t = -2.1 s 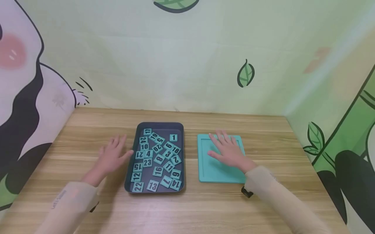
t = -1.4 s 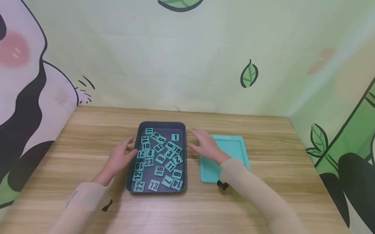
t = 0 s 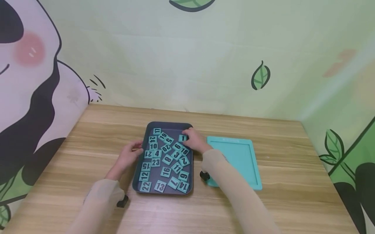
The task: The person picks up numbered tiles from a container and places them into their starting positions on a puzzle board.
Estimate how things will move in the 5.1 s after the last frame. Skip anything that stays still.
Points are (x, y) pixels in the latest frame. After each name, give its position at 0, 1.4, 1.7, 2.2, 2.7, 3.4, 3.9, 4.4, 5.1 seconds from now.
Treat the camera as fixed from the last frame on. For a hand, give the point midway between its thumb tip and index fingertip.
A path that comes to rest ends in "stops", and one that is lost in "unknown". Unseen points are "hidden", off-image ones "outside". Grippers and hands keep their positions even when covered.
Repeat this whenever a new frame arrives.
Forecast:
teal number 1 tile: (183, 138) (207, 136) (215, 140) (215, 144) stops
right hand: (181, 135) (203, 134) (211, 139) (211, 142) (210, 141) (189, 147) (181, 156) (181, 159) (174, 161)

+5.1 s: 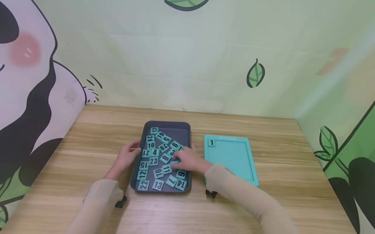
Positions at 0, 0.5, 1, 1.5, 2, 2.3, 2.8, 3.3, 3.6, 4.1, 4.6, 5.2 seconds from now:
teal number 2 tile: (176, 162) (175, 165) (172, 167) (172, 168) (174, 157) (186, 146) (211, 139) (223, 142) (221, 144) stops
right hand: (172, 160) (175, 158) (171, 161) (170, 162) (175, 152) (186, 143) (208, 138) (219, 140) (218, 142) (216, 141) (208, 136) (184, 141)

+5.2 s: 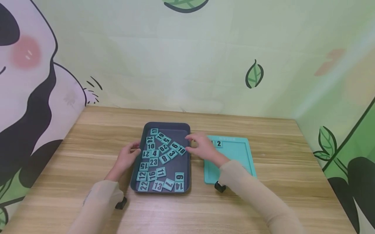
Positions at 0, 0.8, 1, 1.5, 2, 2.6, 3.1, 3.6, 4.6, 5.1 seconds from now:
teal number 3 tile: (172, 153) (173, 153) (172, 154) (172, 154) (172, 154) (183, 146) (204, 140) (221, 139) (227, 144) (226, 144)
right hand: (184, 141) (171, 150) (170, 150) (169, 151) (170, 151) (182, 144) (201, 138) (216, 138) (222, 142) (221, 142)

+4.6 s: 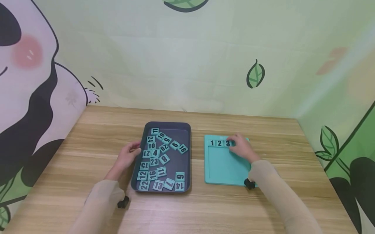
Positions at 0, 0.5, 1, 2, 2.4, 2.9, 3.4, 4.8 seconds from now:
teal number 4 tile: (155, 153) (155, 153) (155, 153) (155, 153) (155, 153) (154, 153) (156, 152) (175, 140)
right hand: (223, 142) (221, 141) (213, 139) (170, 142) (159, 140) (155, 147) (155, 148) (174, 138)

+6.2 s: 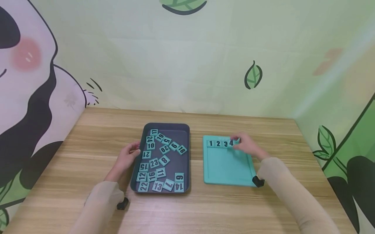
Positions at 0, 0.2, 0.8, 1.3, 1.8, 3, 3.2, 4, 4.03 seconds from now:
right hand: (226, 141) (229, 142) (228, 143) (226, 141) (210, 139) (173, 149) (171, 153) (171, 161) (171, 161)

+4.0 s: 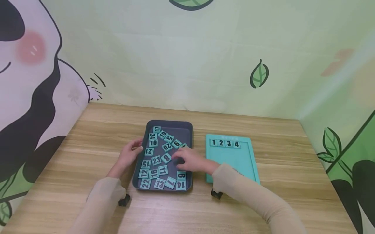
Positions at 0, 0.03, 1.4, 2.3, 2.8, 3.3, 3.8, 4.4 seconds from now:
teal number 5 tile: (169, 138) (169, 138) (169, 138) (169, 138) (169, 139) (169, 144) (169, 150) (169, 150)
right hand: (173, 159) (173, 159) (177, 156) (174, 137) (169, 139) (169, 143) (171, 150) (169, 146)

